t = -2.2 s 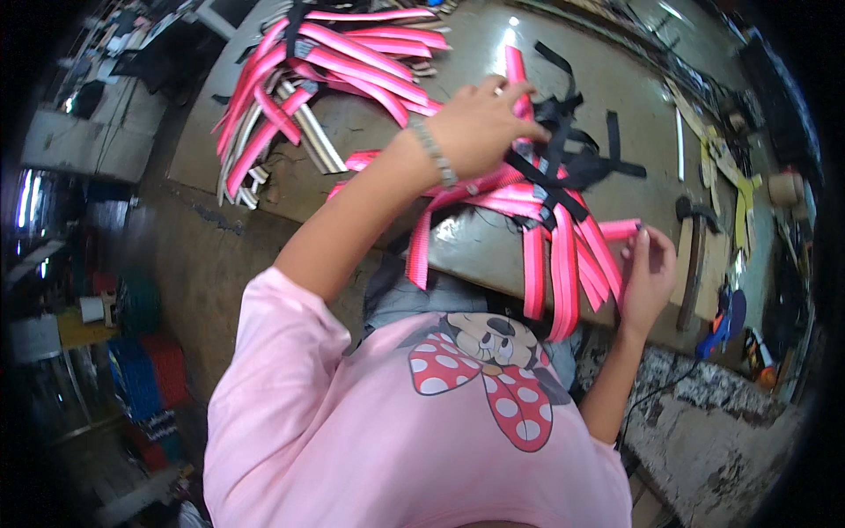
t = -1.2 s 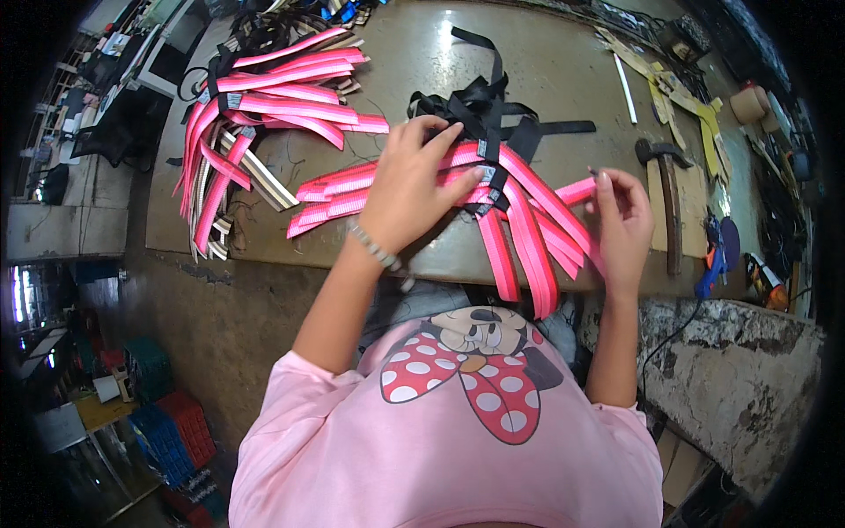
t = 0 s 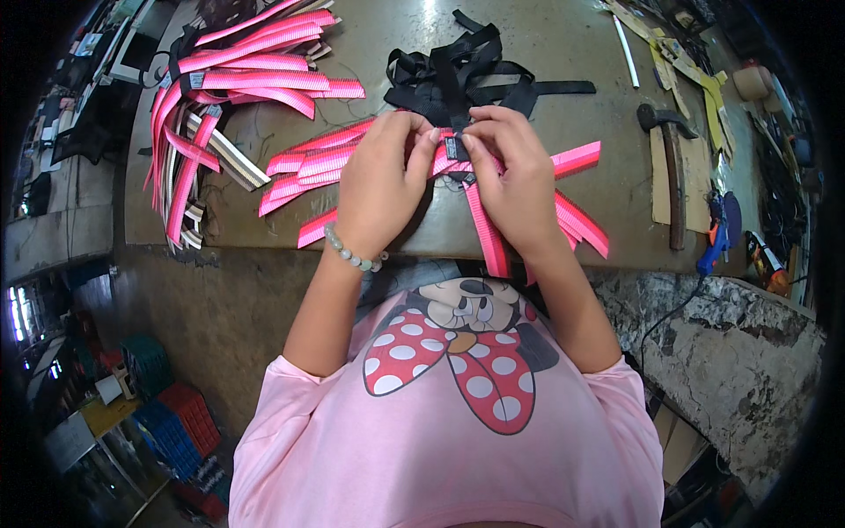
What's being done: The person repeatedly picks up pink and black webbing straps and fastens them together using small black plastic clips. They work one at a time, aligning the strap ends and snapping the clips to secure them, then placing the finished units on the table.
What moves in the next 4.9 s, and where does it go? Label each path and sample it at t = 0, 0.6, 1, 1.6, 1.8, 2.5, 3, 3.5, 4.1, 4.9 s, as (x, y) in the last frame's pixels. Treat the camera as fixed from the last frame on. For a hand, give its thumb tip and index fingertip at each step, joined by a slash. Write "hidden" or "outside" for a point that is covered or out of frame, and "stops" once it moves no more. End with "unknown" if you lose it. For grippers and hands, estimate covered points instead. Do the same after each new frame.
pink and black webbing strap: (454, 148) (460, 147) (427, 152) (417, 158) (416, 158) (417, 159) (422, 153) (418, 159) (420, 158) (179, 75)
small metal blade: (461, 131) (469, 129) (452, 134) (416, 149) (412, 150) (446, 146) (437, 152) (455, 134) (541, 115) (576, 143)
left hand: (429, 136)/(416, 136) (449, 180)/(443, 143) (414, 165)/(406, 151) (397, 163)/(395, 166) (396, 166)/(394, 169) (247, 224)/(236, 223) (419, 173)/(412, 166) (347, 184)/(344, 183) (376, 135)/(406, 116) (200, 55)/(191, 51)
right hand: (472, 137)/(473, 130) (483, 128)/(480, 119) (474, 132)/(466, 120) (428, 161)/(429, 149) (421, 163)/(422, 151) (460, 149)/(461, 141) (452, 160)/(453, 148) (465, 142)/(466, 133) (554, 131)/(551, 116) (585, 150)/(582, 144)

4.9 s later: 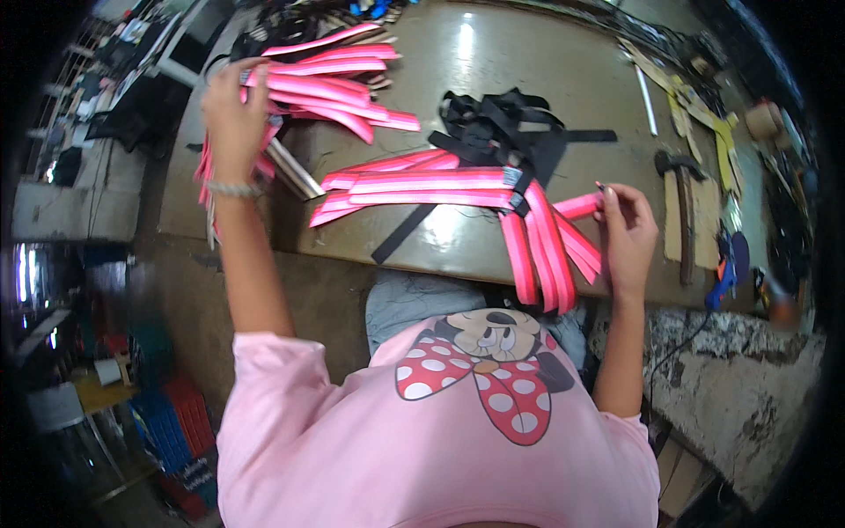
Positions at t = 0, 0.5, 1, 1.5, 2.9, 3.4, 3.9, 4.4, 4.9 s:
pink and black webbing strap: (515, 178) (512, 197) (507, 196) (486, 202) (474, 203) (483, 200) (479, 188) (217, 37) (282, 96)
small metal blade: (599, 186) (537, 184) (573, 184) (501, 185) (475, 198) (509, 173) (605, 181) (598, 180) (530, 214)
left hand: (270, 65)/(260, 59) (492, 208)/(484, 185) (497, 211)/(505, 178) (474, 205)/(466, 195) (457, 203)/(456, 211) (315, 180)/(325, 184) (482, 220)/(477, 187) (188, 69)/(203, 53) (505, 233)/(502, 214)
right hand: (607, 192)/(605, 187) (543, 191)/(543, 183) (582, 190)/(577, 182) (512, 191)/(509, 182) (487, 206)/(487, 197) (522, 181)/(522, 168) (612, 190)/(611, 181) (604, 189)/(602, 181) (537, 222)/(540, 213)

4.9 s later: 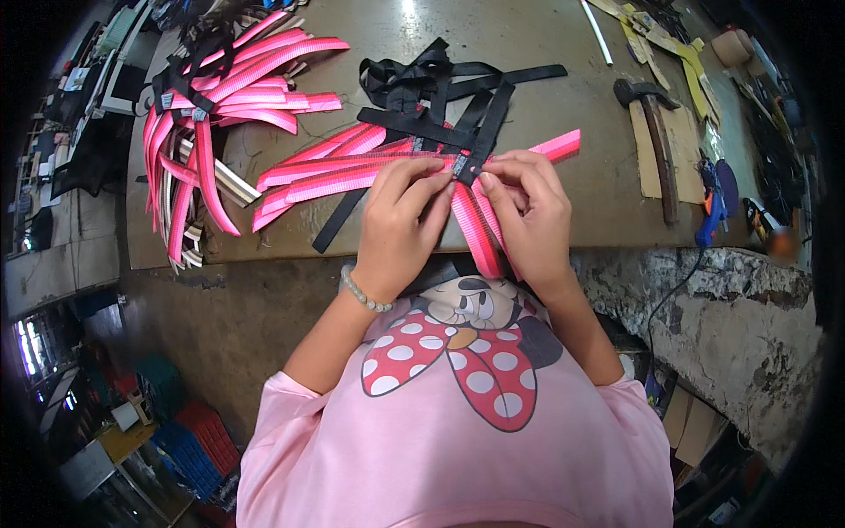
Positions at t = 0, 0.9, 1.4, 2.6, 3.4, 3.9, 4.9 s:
pink and black webbing strap: (465, 169) (465, 168) (466, 168) (437, 153) (434, 150) (429, 153) (440, 141)
small metal blade: (477, 170) (485, 157) (495, 148) (454, 154) (449, 152) (429, 140) hidden
left hand: (453, 196)/(445, 176) (386, 173)/(381, 172) (432, 199)/(428, 167) (444, 182)/(433, 180) (435, 175)/(425, 170) (421, 160)/(409, 159) (449, 148)/(439, 141)
right hand: (486, 178)/(488, 168) (491, 165)/(494, 156) (505, 154)/(507, 146) (464, 157)/(463, 145) (464, 160)/(462, 149) (443, 149)/(445, 139) (493, 134)/(489, 130)

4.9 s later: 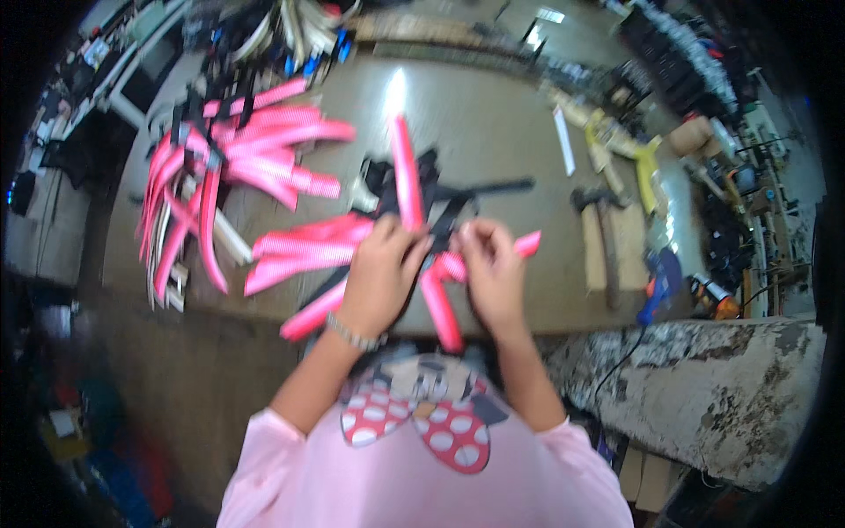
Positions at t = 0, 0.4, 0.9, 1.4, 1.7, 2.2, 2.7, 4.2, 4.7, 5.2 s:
pink and black webbing strap: (419, 238) (405, 254) (400, 256) (399, 252) (398, 243) (346, 11) (220, 108) (219, 165) stops
pink and black webbing strap: hidden hidden hidden hidden hidden (424, 260) (424, 260) (424, 260) (425, 244) (434, 238)
small metal blade: hidden hidden hidden hidden hidden hidden hidden (574, 212) (437, 233) (458, 227)
left hand: (426, 245)/(418, 238) (384, 246)/(374, 245) (254, 376)/(252, 373) (340, 223)/(366, 175) (399, 248)/(424, 231) (312, 26)/(285, 25) (202, 118)/(192, 112) (393, 266)/(394, 250) (417, 261)/(402, 238) (430, 232)/(417, 229)
right hand: (464, 235)/(461, 231) (453, 240)/(456, 236) (448, 242)/(450, 239) (457, 233)/(455, 230) (467, 229)/(466, 223) (550, 203)/(541, 199) (543, 202)/(530, 199) (577, 224)/(577, 212) (451, 237)/(444, 230) (468, 229)/(462, 222)

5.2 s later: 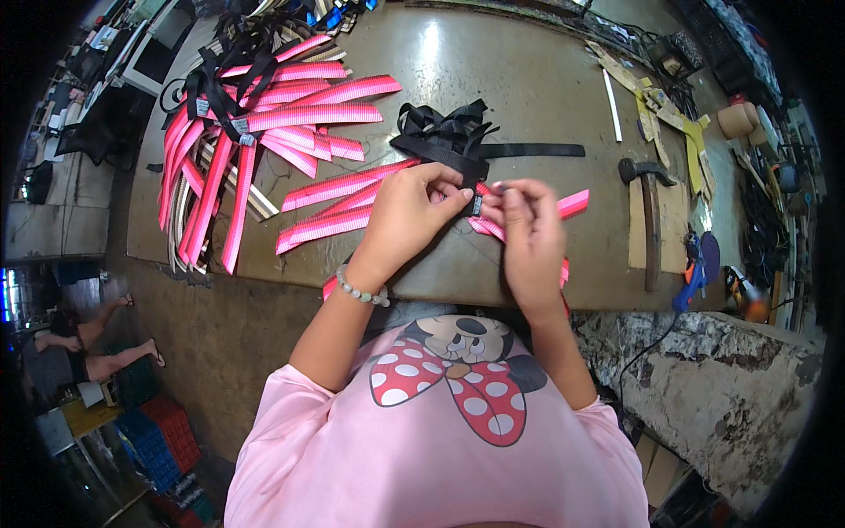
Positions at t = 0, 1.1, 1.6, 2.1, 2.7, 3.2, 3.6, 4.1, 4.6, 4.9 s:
pink and black webbing strap: (473, 201) (460, 200) (457, 202) (463, 201) (461, 185) (445, 196) (441, 196) (445, 196) (462, 194) (463, 197)
small metal blade: (499, 189) (464, 187) (469, 188) (474, 189) (465, 191) (457, 192) (443, 201) (512, 170) (491, 193) (483, 204)
left hand: (468, 192)/(455, 188) (449, 184)/(439, 186) (446, 182)/(436, 184) (276, 225)/(263, 236) (444, 198)/(438, 190) (431, 205)/(423, 201) (428, 204)/(415, 207) (421, 196)/(411, 190) (465, 213)/(459, 200) (451, 204)/(443, 197)
right hand: (509, 193)/(503, 184) (475, 195)/(476, 189) (472, 204)/(467, 189) (482, 194)/(485, 190) (575, 166)/(565, 160) (465, 198)/(467, 190) (453, 212)/(455, 200) (522, 176)/(515, 169) (500, 200)/(501, 192) (493, 208)/(496, 200)

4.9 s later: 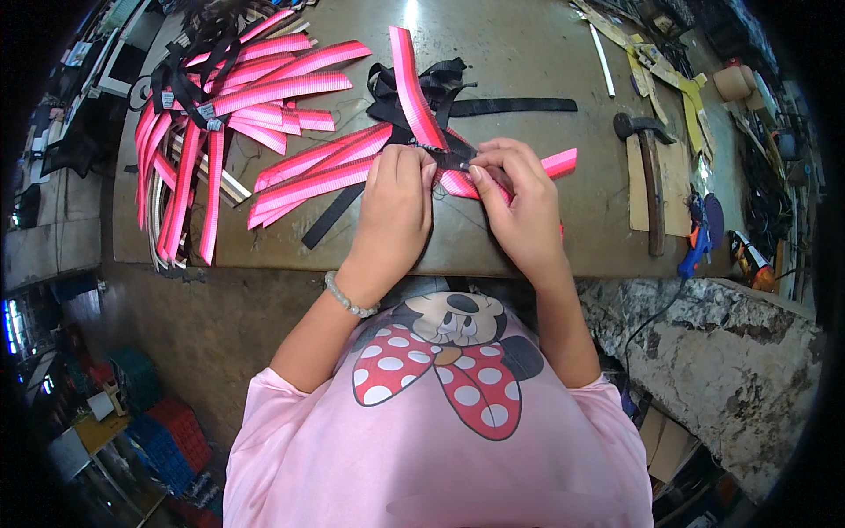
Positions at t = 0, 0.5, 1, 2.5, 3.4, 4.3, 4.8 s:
pink and black webbing strap: (442, 158) (438, 156) (440, 155) (434, 155) (426, 154) (437, 151) (443, 151)
left hand: (431, 169)/(422, 161) (432, 172)/(425, 164) (446, 175)/(435, 167) (380, 164)/(381, 160) (418, 170)/(409, 164) (115, 269)/(117, 279) (281, 169)/(267, 171)
right hand: (478, 170)/(481, 162) (465, 176)/(466, 165) (479, 161)/(481, 154) (469, 168)/(474, 160) (439, 172)/(441, 159) (477, 161)/(478, 153) (479, 159)/(482, 151)

